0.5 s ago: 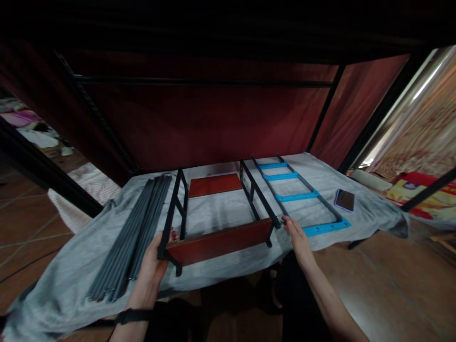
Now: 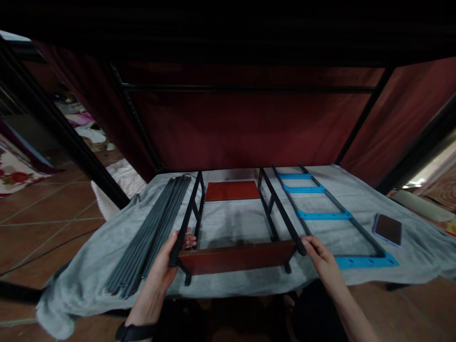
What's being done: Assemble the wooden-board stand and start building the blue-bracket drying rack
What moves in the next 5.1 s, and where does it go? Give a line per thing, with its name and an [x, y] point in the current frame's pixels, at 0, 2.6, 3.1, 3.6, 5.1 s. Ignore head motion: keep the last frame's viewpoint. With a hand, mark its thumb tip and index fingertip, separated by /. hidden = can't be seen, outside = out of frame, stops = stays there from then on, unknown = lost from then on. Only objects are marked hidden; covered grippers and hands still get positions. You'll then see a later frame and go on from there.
black metal stand with attached wooden shelf: [237, 255] [232, 254] [231, 256] [236, 256] [241, 263]
left hand: [181, 233]/[190, 232] [195, 226]/[198, 225] [197, 229]/[199, 230] [199, 229]/[201, 231] [186, 230]/[183, 231]
right hand: [302, 241]/[298, 243] [298, 234]/[303, 250] [301, 239]/[301, 248] [297, 236]/[306, 252] [268, 216]/[269, 219]

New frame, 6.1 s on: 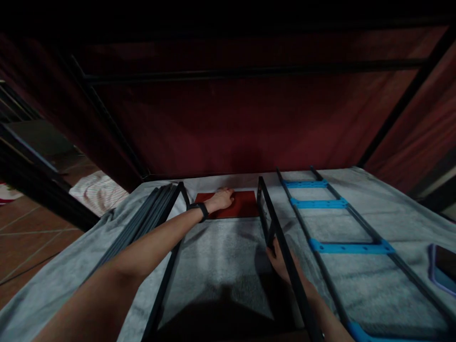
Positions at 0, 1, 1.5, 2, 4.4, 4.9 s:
black metal stand with attached wooden shelf: [232, 328] [271, 257] hidden hidden [155, 281] [155, 281]
left hand: [233, 200]/[234, 195] [237, 187]/[232, 184] [232, 198]/[233, 192] [232, 199]/[234, 194] unknown

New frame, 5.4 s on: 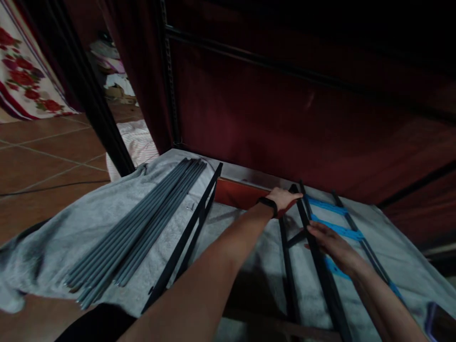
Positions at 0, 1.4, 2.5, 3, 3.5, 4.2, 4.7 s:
loose red-brown wooden board: [251, 197] [255, 216] [256, 219] [258, 217] [258, 221] [257, 222] [252, 218]
black metal stand with attached wooden shelf: [249, 318] outside outside outside outside outside outside
left hand: [289, 202]/[303, 196] [303, 227]/[318, 223] [305, 225]/[315, 222] [304, 223]/[309, 215] [299, 223]/[312, 215] [209, 214]/[215, 203] [196, 213]/[201, 214]
right hand: [309, 227]/[308, 224] outside [325, 227]/[322, 220] [307, 225]/[308, 213] [303, 227]/[298, 216] [297, 228]/[301, 216] [254, 213]/[253, 207]

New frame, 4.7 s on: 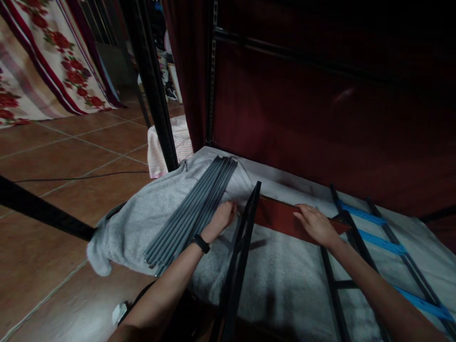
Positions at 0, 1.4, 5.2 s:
left hand: [237, 209]/[241, 210] [242, 220]/[245, 223] unknown

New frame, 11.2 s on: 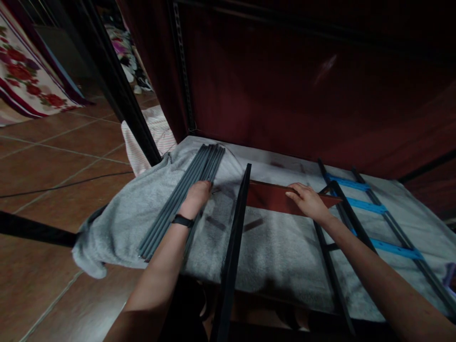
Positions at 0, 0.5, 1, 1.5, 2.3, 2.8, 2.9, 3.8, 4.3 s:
small silver screw: [220, 186] [238, 181] [238, 182] [237, 181] [241, 182] stops
left hand: [206, 191]/[210, 191] [237, 182]/[235, 181] [236, 182]/[236, 183] [234, 182]/[235, 183] [237, 183]/[241, 183] [239, 182]/[245, 182] [239, 182]/[245, 181] [242, 182]/[246, 176] [243, 180]/[245, 180]
right hand: [287, 193]/[287, 193] [287, 194]/[286, 192] [288, 194]/[287, 191] [288, 195]/[288, 193] [288, 196]/[287, 193] [288, 194]/[287, 192] [287, 194]/[287, 191] [254, 187]/[249, 185] [254, 187]/[248, 185]

